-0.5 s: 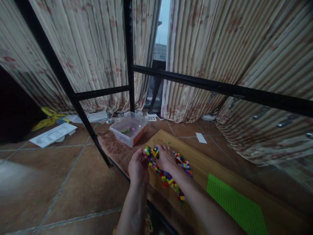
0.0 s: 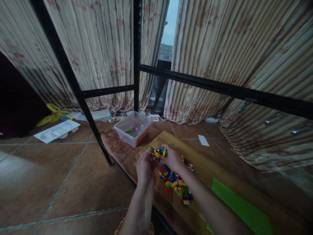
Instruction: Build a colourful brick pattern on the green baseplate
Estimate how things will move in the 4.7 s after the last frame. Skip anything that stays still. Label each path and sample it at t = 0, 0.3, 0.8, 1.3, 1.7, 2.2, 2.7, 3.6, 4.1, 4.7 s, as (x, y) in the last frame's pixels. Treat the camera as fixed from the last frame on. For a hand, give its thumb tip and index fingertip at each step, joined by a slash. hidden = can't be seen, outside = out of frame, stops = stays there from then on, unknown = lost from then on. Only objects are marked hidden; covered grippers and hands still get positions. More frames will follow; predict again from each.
handful of mixed colourful bricks: (160, 153) (169, 153) (224, 193) (242, 218) (237, 218) (240, 220) (223, 202) hidden hidden hidden
small multicoloured brick cluster: hidden hidden hidden hidden hidden hidden hidden (198, 173) (233, 211) (244, 214)
left hand: (152, 151)/(151, 150) (156, 149)/(158, 151) (217, 179)/(224, 186) (242, 197)/(238, 213) (235, 197)/(238, 211) (241, 212)/(242, 214) (219, 193)/(222, 201) (204, 173)/(202, 173) (231, 190)/(237, 196) (256, 214)/(251, 213)
right hand: (161, 155)/(161, 146) (171, 152)/(173, 141) (228, 200)/(229, 181) (242, 218)/(234, 198) (261, 215)/(241, 201) (246, 208)/(236, 211) (230, 195)/(221, 192) (226, 191)/(218, 180) outside/(249, 224) (250, 226)/(240, 212)

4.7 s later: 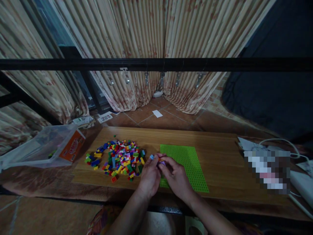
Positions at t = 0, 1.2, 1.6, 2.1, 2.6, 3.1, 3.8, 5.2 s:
small multicoloured brick cluster: (157, 160) (154, 164) (152, 164) (156, 162) (155, 164) (145, 162) (139, 162) (139, 158)
left hand: (160, 156)/(162, 155) (161, 162)/(161, 165) (158, 161)/(158, 164) (162, 161)/(162, 167) (162, 162)/(162, 169) (143, 154)/(148, 162) unknown
right hand: (161, 165)/(158, 159) (161, 161)/(158, 160) (161, 160)/(155, 159) (162, 159)/(158, 166) (166, 158)/(160, 163) (152, 156)/(149, 162) (141, 160)/(141, 158) (139, 160)/(139, 159)

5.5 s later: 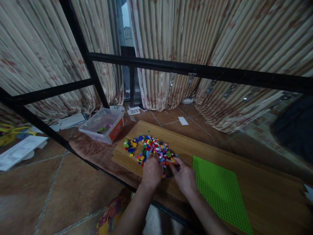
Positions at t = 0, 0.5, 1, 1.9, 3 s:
yellow brick: hidden hidden hidden (139, 143) (202, 171)
left hand: (159, 163)/(159, 159) (152, 156)/(154, 155) (116, 145)/(114, 141) (128, 153)/(130, 147) (197, 179)/(198, 161)
right hand: (172, 165)/(172, 160) (170, 173)/(168, 171) (138, 146)/(134, 145) (141, 144)/(139, 144) (210, 176)/(206, 173)

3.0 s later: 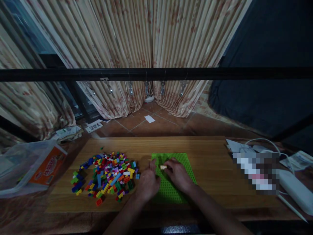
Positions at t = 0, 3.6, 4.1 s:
left hand: (157, 179)/(155, 160) (144, 164)/(145, 168) (121, 159)/(123, 163)

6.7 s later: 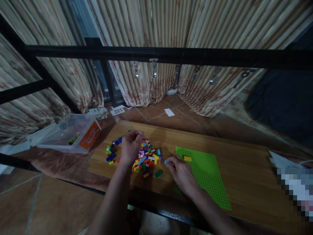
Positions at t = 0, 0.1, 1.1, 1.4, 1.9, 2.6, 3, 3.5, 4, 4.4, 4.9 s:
small light blue brick: (166, 162) (186, 158) (194, 158) (194, 158) (194, 159) (198, 160) stops
dark green brick: (158, 174) (158, 174) (158, 174) (158, 174) (158, 174) (158, 174) (176, 166) (200, 157) (204, 159) stops
left hand: (145, 134)/(145, 136) (162, 143)/(163, 144) (185, 169)/(192, 158) (186, 168)/(191, 159) (185, 168)/(191, 159) (164, 143)/(165, 139) (169, 149)/(171, 145) (171, 152)/(173, 149) (186, 166)/(190, 156) (190, 170)/(193, 158) (196, 172)/(197, 159)
right hand: (170, 163)/(168, 164) (187, 160)/(184, 160) (195, 159)/(192, 159) (195, 160)/(191, 159) (195, 160)/(191, 160) (175, 178)/(166, 173) (160, 178)/(154, 171) (201, 161)/(195, 156) (205, 162)/(199, 158) (200, 162)/(195, 159) (200, 161)/(194, 159)

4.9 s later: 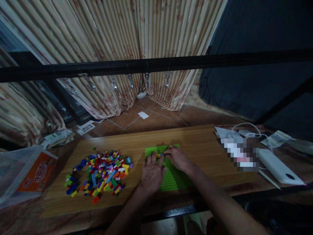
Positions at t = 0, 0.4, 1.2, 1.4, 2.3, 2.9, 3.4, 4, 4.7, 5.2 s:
left hand: (165, 167)/(164, 155) (165, 167)/(163, 155) (164, 166)/(163, 155) (163, 167)/(161, 153) (148, 167)/(155, 154) (165, 173)/(166, 163) (162, 172)/(165, 162) (159, 175)/(165, 162) (157, 174)/(164, 163) (160, 173)/(164, 163)
right hand: (167, 156)/(163, 156) (167, 156)/(163, 157) (169, 153)/(165, 149) (173, 150)/(168, 148) (170, 158)/(169, 162) (169, 158)/(168, 161) (170, 158)/(168, 161) (170, 158)/(166, 160) (166, 157)/(166, 158) (166, 157)/(166, 159)

